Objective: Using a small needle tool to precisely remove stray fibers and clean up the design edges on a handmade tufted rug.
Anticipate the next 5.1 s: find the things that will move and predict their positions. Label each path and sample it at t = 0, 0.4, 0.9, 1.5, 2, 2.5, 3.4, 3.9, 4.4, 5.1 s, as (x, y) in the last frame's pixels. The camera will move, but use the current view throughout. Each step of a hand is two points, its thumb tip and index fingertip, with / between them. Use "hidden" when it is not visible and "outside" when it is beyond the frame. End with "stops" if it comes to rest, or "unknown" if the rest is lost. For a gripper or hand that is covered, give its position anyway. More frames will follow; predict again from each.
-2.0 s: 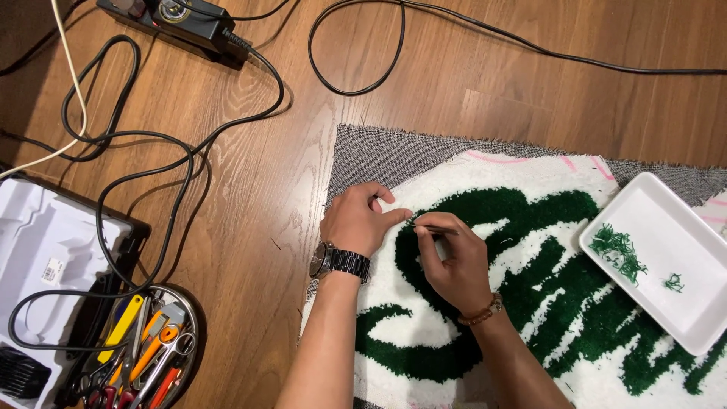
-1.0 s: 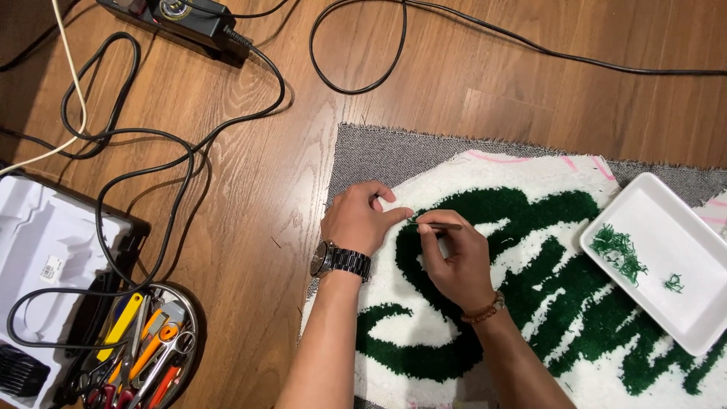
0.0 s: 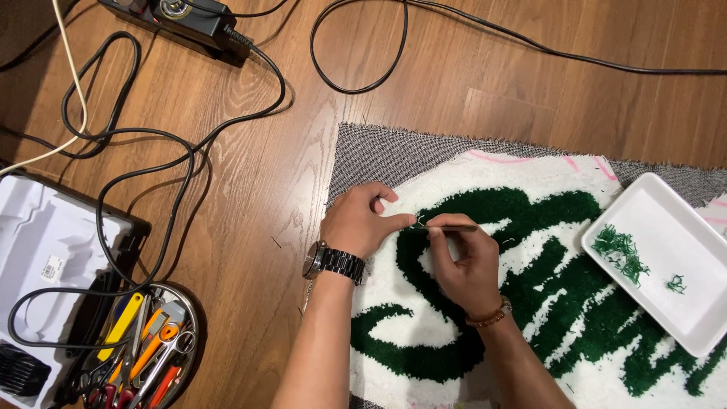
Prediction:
slim metal tweezers: (445, 228) (441, 225) (439, 227) (431, 226) (429, 230) (658, 246) (461, 212) (439, 210) (433, 210) (432, 214)
left hand: (409, 226)/(391, 207) (400, 225)/(390, 204) (397, 221)/(390, 203) (399, 225)/(391, 201) (390, 213)/(389, 201) (384, 204)/(373, 188) (398, 221)/(390, 206) (394, 220)/(390, 206) stops
right hand: (436, 226)/(429, 224) (433, 224)/(427, 224) (432, 225)/(426, 226) (414, 226)/(417, 214) (414, 224)/(414, 229) (640, 236)/(629, 232) (447, 208)/(439, 215) (431, 220)/(423, 210) (432, 219)/(418, 212) (427, 221)/(414, 213)

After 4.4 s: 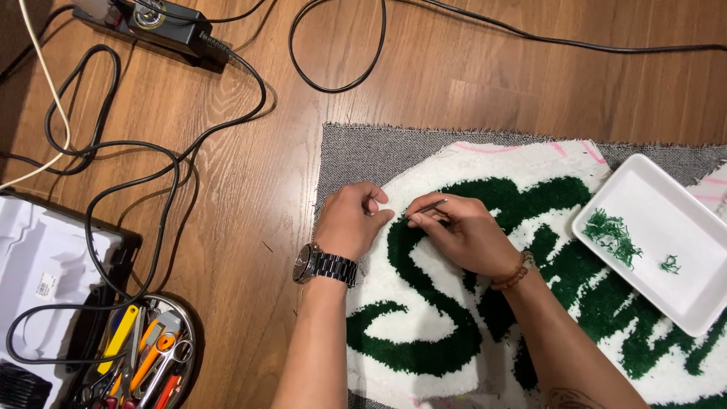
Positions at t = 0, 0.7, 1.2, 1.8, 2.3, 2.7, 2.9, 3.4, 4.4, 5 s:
slim metal tweezers: (424, 209) (422, 213) (430, 209) (426, 210) (424, 211) (436, 206) (425, 211) (442, 203) (672, 242) (531, 213)
left hand: (385, 221)/(382, 208) (384, 220)/(382, 207) (384, 221)/(382, 208) (383, 220)/(382, 208) (384, 220)/(382, 208) (383, 221)/(382, 208) (383, 222)/(382, 208) (383, 221)/(382, 209) (402, 214)/(381, 198) (408, 211)/(383, 200)
right hand: (422, 219)/(409, 212) (417, 220)/(403, 214) (420, 215)/(413, 209) (419, 214)/(410, 212) (417, 217)/(409, 214) (423, 210)/(417, 205) (416, 218)/(408, 213) (433, 206)/(426, 203) (647, 228)/(643, 231) (537, 201)/(504, 214)

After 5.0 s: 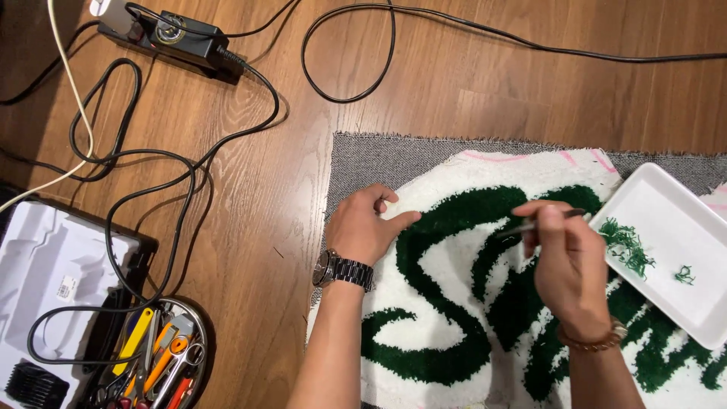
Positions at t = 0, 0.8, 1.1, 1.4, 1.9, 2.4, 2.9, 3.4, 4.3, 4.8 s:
slim metal tweezers: (543, 223) (436, 227) (434, 229) (439, 231) (435, 229) (443, 228) (446, 221) (465, 214) (436, 233) (431, 235)
left hand: (418, 219)/(394, 208) (401, 228)/(394, 206) stops
right hand: (549, 210)/(516, 223) (430, 231)/(422, 226) (432, 232)/(421, 229) (434, 233)/(422, 231) (432, 234)/(421, 232) (437, 228)/(426, 228) (437, 224)/(425, 223) (454, 217)/(445, 209) (430, 234)/(419, 229) (423, 236)/(412, 232)

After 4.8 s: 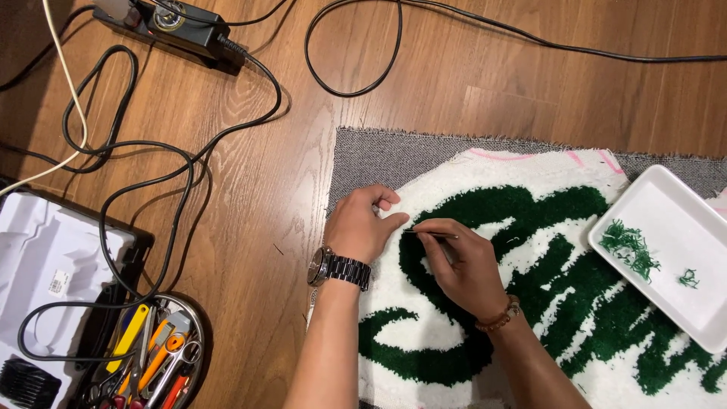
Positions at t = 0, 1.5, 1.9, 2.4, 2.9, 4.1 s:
slim metal tweezers: (434, 234) (435, 232) (444, 233) (442, 232) (446, 226) (446, 225)
right hand: (426, 235)/(415, 230) (430, 234)/(418, 231) (438, 235)/(427, 231) (435, 234)/(426, 230) (434, 229)/(430, 223) (441, 227)/(432, 225)

